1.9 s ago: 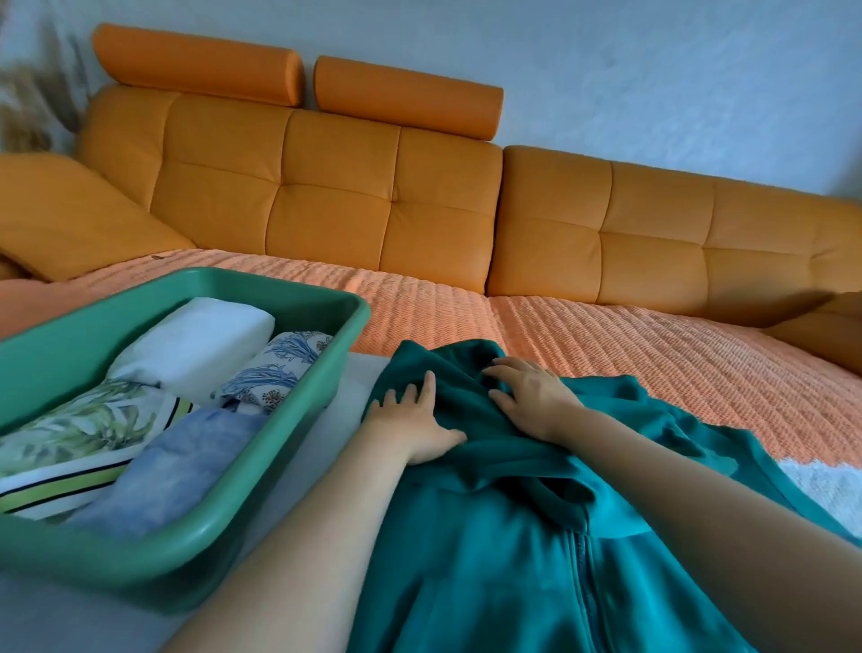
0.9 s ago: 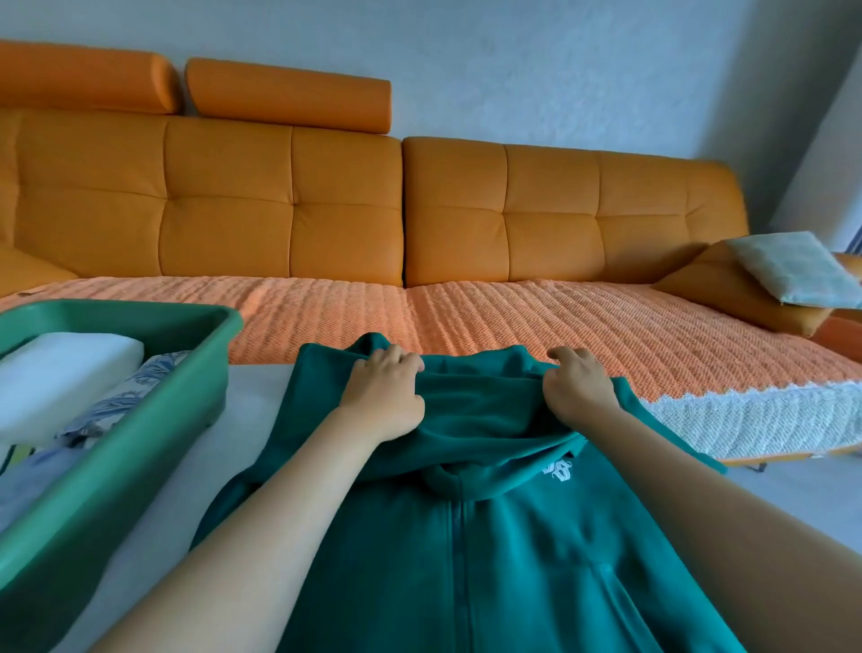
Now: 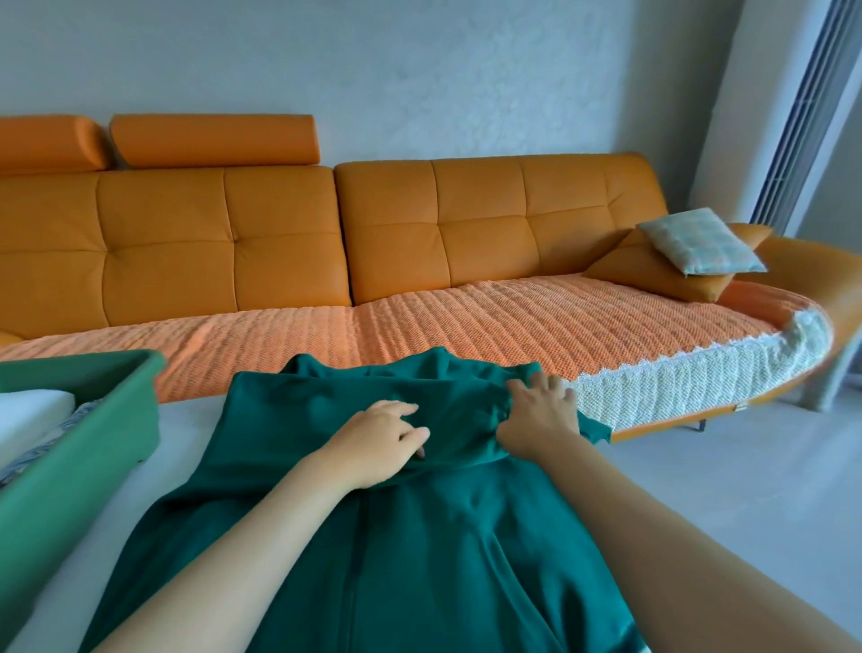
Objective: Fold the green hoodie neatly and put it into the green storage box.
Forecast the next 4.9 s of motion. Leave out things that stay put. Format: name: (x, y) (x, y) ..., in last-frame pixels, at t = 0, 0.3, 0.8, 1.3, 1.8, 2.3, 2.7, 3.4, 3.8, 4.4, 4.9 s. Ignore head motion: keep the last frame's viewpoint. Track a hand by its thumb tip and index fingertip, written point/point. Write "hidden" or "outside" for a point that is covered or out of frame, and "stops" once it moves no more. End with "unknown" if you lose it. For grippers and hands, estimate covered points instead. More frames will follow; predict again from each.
green zip-up hoodie: (397, 518) (404, 522) (439, 532) (446, 528) (414, 503) (400, 510) (383, 510) (367, 522) (367, 523) (369, 523) (375, 510)
left hand: (426, 432)/(426, 456) (462, 433)/(446, 397) (532, 406)/(521, 385) (547, 422)/(535, 387) (465, 373)/(460, 347) (447, 409)/(448, 404) (393, 367)/(396, 355) (285, 406)/(286, 407) (311, 443)/(339, 404) (197, 474)/(220, 442) (307, 408)/(324, 387)
right hand: (506, 421)/(511, 389) (481, 447)/(488, 405) (603, 414)/(614, 433) (615, 415)/(603, 380) (466, 448)/(445, 462) (499, 383)/(510, 363) (453, 354)/(427, 326) (388, 427)/(366, 416) (383, 455)/(346, 429) (435, 448)/(411, 416) (452, 385)/(417, 361)

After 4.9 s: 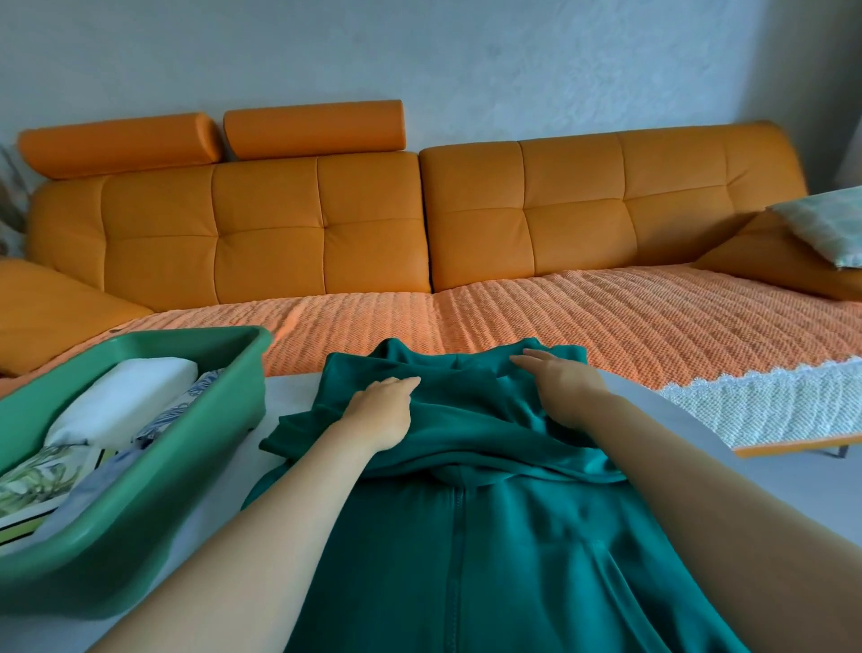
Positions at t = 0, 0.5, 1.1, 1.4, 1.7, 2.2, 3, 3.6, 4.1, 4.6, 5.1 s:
green zip-up hoodie: (465, 505) (471, 508) (474, 504) (477, 505) (468, 509) (468, 512) (436, 484) (490, 463) (498, 469) (491, 455) (494, 463)
left hand: (401, 394)/(415, 374) (418, 357)/(422, 342) (409, 440)/(430, 386) (350, 417)/(400, 384) (374, 437)/(397, 419) (317, 421)/(337, 385) (316, 395)/(311, 397) (448, 378)/(457, 353) (454, 390)/(443, 359) (434, 360)/(436, 338) (430, 358)/(408, 348)
right hand: (552, 381)/(512, 353) (573, 355)/(572, 323) (505, 416)/(498, 375) (537, 431)/(475, 400) (491, 427)/(490, 438) (415, 452)/(423, 410) (358, 428)/(365, 388) (462, 372)/(479, 368) (480, 376)/(483, 329) (445, 374)/(449, 341) (437, 372)/(449, 346)

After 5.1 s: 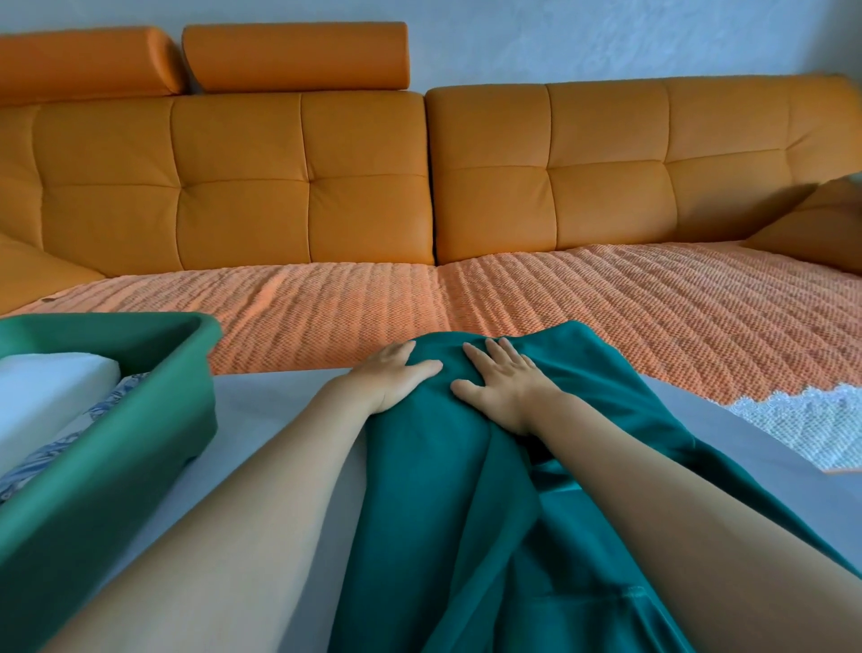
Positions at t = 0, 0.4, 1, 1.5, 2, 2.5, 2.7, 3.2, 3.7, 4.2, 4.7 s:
green zip-up hoodie: (525, 505) (518, 510) (533, 583) (484, 504) (499, 603) outside outside (540, 644) (528, 628) outside outside
left hand: (442, 360)/(412, 340) (414, 375)/(397, 364) (390, 435)/(394, 378) (371, 381)/(369, 346) (357, 519)/(348, 514) (350, 602)/(362, 588) outside outside/(408, 578) (347, 643)/(343, 545) outside (363, 556)/(387, 524)
right hand: (452, 380)/(467, 342) (459, 396)/(475, 356) (459, 503)/(471, 411) (424, 418)/(438, 353) (428, 519)/(450, 455) (457, 602)/(422, 600) (500, 565)/(494, 595) (586, 640)/(582, 643) (479, 601)/(444, 551) outside (455, 557)/(456, 482)

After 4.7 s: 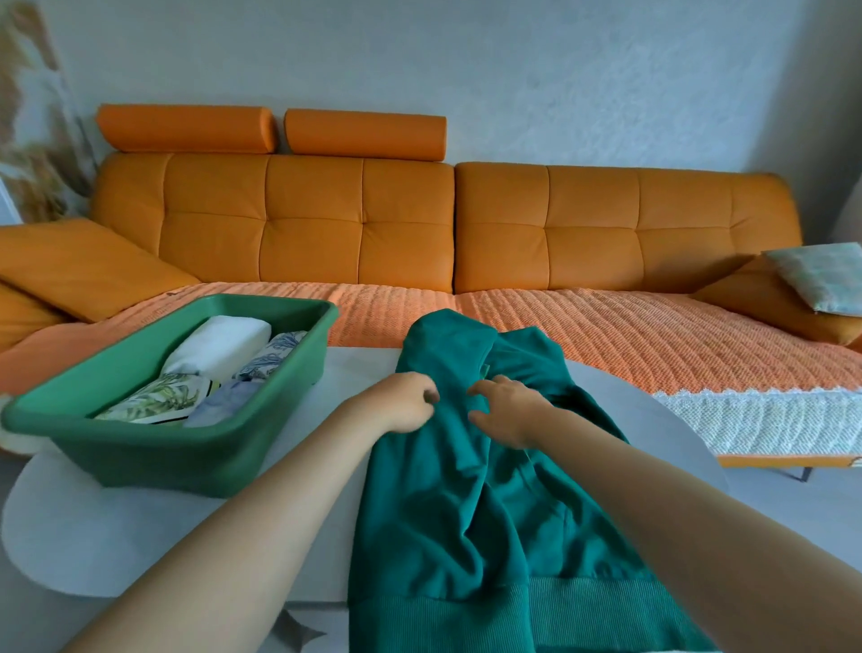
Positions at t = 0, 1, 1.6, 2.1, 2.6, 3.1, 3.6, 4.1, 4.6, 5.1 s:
green zip-up hoodie: (492, 478) (504, 440) (486, 423) (453, 414) (438, 416) (445, 413) (452, 406) (445, 417) (451, 412) (459, 455)
left hand: (429, 404)/(437, 400) (478, 360)/(477, 343) (450, 319)/(460, 322) (449, 344)/(440, 325) (419, 344)/(416, 320) (431, 329)/(433, 335) (452, 337)/(435, 325) (422, 338)/(409, 332) (425, 333)/(431, 331) (459, 417)/(457, 391)
right hand: (470, 411)/(471, 389) (528, 372)/(567, 368) (474, 326)/(482, 310) (458, 341)/(460, 322) (427, 335)/(421, 320) (480, 317)/(475, 317) (464, 297)/(454, 291) (428, 331)/(431, 333) (441, 350)/(429, 343) (466, 398)/(462, 389)

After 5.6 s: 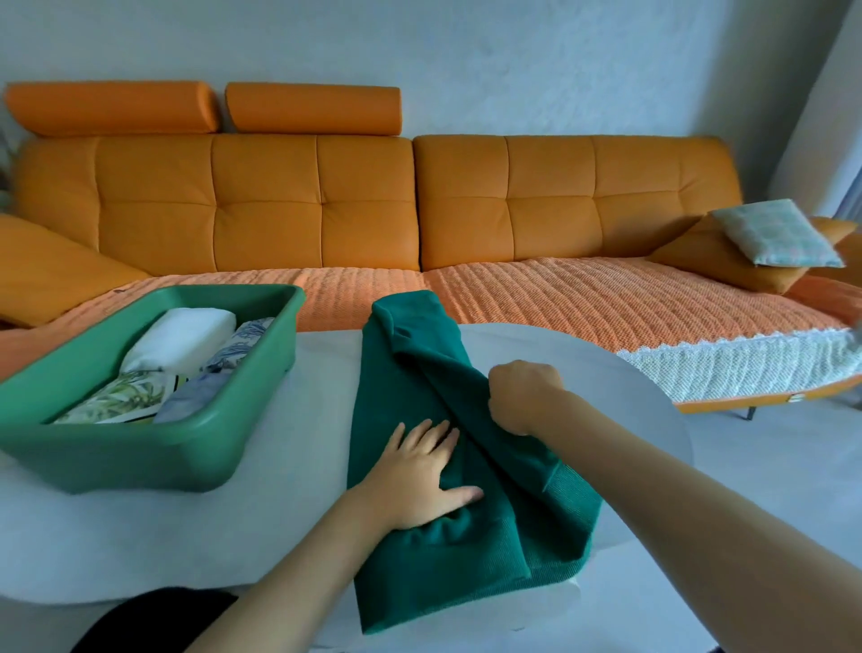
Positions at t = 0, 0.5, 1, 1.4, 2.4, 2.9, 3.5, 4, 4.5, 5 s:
green zip-up hoodie: (451, 451) (427, 450) (422, 450) (432, 450) (429, 458) (432, 462) (427, 444) (429, 404) (424, 396) (425, 397)
left hand: (479, 488)/(455, 426) (413, 450)/(389, 415) (363, 433)/(374, 415) (412, 432)/(394, 405) (442, 453)/(440, 414) (398, 518)/(414, 502) (385, 551)/(414, 505) (373, 355)/(371, 375) (414, 388)/(415, 353) (409, 411)/(422, 360)
right hand: (497, 396)/(502, 395) (454, 426)/(422, 419) (404, 478)/(412, 409) (476, 428)/(478, 412) (449, 469)/(452, 427) (528, 515)/(457, 477) (491, 526)/(471, 493) (465, 353)/(470, 357) (433, 365)/(421, 334) (454, 407)/(434, 360)

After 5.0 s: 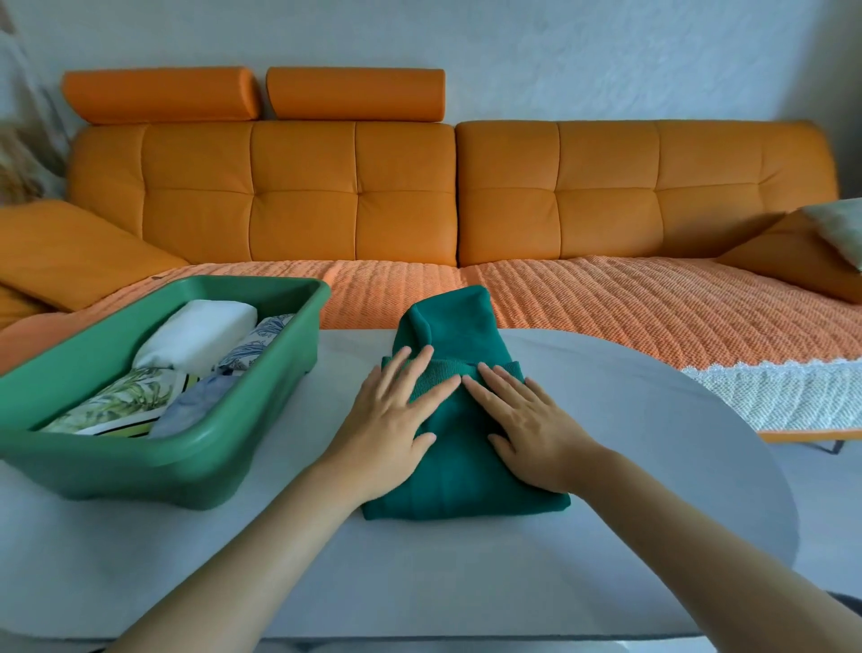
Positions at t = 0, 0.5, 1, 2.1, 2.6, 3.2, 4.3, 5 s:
green zip-up hoodie: (455, 417) (461, 428) (458, 426) (481, 380) (480, 369) (479, 386) (453, 398) (460, 405)
left hand: (435, 433)/(454, 374) (431, 413)/(430, 395) (446, 487)/(450, 422) (424, 355)/(420, 361) (452, 431)/(479, 344) (451, 437)/(476, 366) (435, 327)/(411, 340) (405, 327)/(418, 342)
right hand: (488, 431)/(467, 374) (495, 410)/(486, 401) (485, 469)/(463, 419) (536, 347)/(537, 368) (525, 345)/(535, 341) (531, 441)/(504, 378) (492, 338)/(506, 358) (534, 352)/(531, 357)

